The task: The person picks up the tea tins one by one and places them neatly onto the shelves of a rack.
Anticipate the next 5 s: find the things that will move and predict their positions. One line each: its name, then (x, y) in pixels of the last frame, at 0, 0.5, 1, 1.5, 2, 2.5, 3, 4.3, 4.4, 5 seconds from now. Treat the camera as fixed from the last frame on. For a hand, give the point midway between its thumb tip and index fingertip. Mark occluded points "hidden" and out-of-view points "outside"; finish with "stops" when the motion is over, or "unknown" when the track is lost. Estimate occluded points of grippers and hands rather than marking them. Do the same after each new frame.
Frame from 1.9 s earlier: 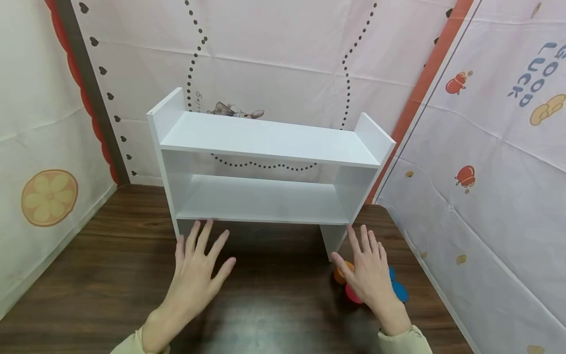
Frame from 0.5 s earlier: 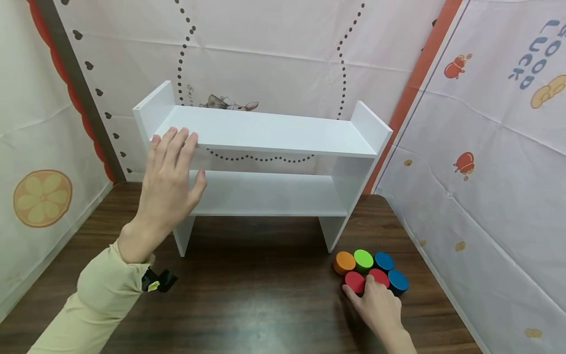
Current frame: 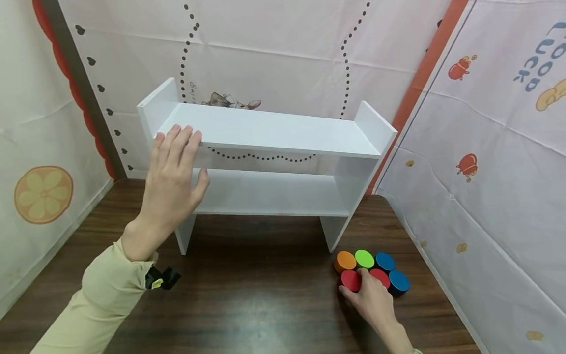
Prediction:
red round tea tin: (350, 281) (343, 253) (336, 213) (328, 164) (301, 129) (279, 123) stops
orange round tea tin: (345, 262) (345, 262) (345, 262) (345, 262) (345, 262) (345, 262) (345, 262) (342, 260) (342, 259) (347, 240)
right hand: (347, 284) (338, 252) (333, 211) (326, 159) (298, 124) (274, 118) (320, 134) (340, 262) (339, 262) (343, 238)

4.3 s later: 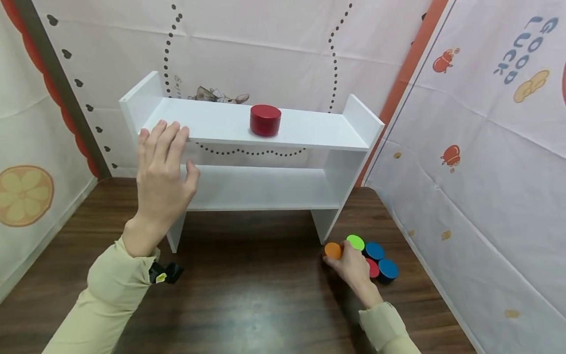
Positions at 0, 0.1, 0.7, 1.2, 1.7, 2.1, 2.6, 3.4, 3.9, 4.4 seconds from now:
orange round tea tin: (333, 253) (332, 252) (337, 233) (337, 192) (326, 133) (312, 121) stops
right hand: (330, 255) (329, 254) (333, 231) (335, 189) (324, 128) (310, 114) (305, 117) (364, 190) (379, 273) (375, 277)

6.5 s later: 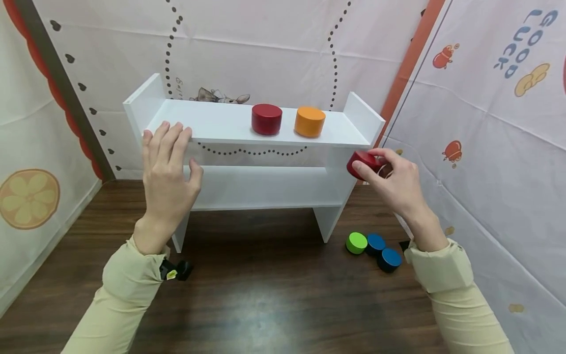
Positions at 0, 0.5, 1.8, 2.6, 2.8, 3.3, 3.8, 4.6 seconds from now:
red round tea tin: (363, 165) (355, 130) (344, 127) stops
right hand: (359, 159) (352, 123) (348, 116) (358, 229) (357, 248) (355, 250) (352, 245) (347, 234)

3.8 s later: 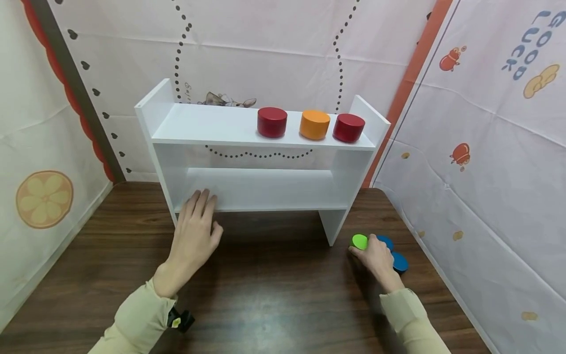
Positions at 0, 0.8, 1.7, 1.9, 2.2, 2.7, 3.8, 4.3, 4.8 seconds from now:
green round tea tin: (359, 244) (356, 237) (327, 202) (316, 197) (303, 190) (284, 191) stops
right hand: (357, 248) (353, 237) (324, 202) (313, 196) (299, 190) (280, 190) (368, 217) (396, 255) (392, 263)

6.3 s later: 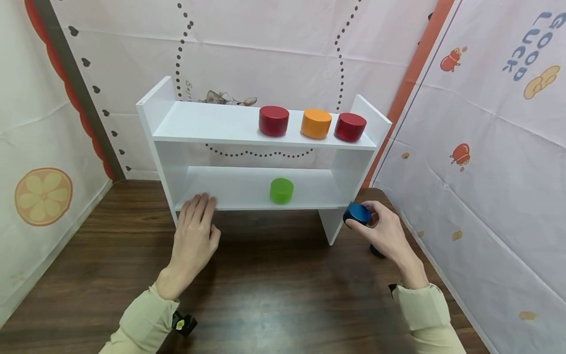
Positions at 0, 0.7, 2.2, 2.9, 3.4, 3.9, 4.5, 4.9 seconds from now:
blue round tea tin: (356, 216) (317, 196) (308, 192) stops
blue round tea tin: (378, 250) (378, 250) (378, 250) (379, 245) (370, 243) (361, 228) (346, 207) (335, 195)
right hand: (352, 215) (312, 195) (377, 217) (379, 244) (367, 241) (358, 226) (344, 206) (333, 193)

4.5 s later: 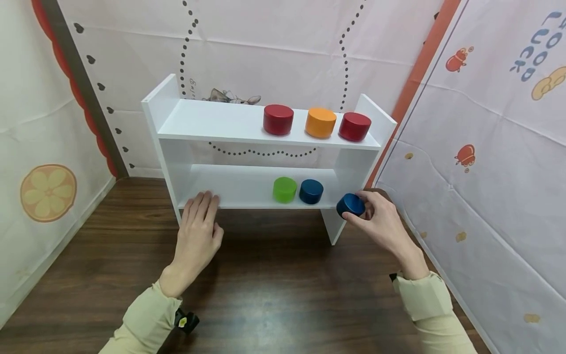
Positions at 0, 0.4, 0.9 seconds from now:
blue round tea tin: (350, 206) (339, 194) hidden
right hand: (347, 206) (337, 193) unknown

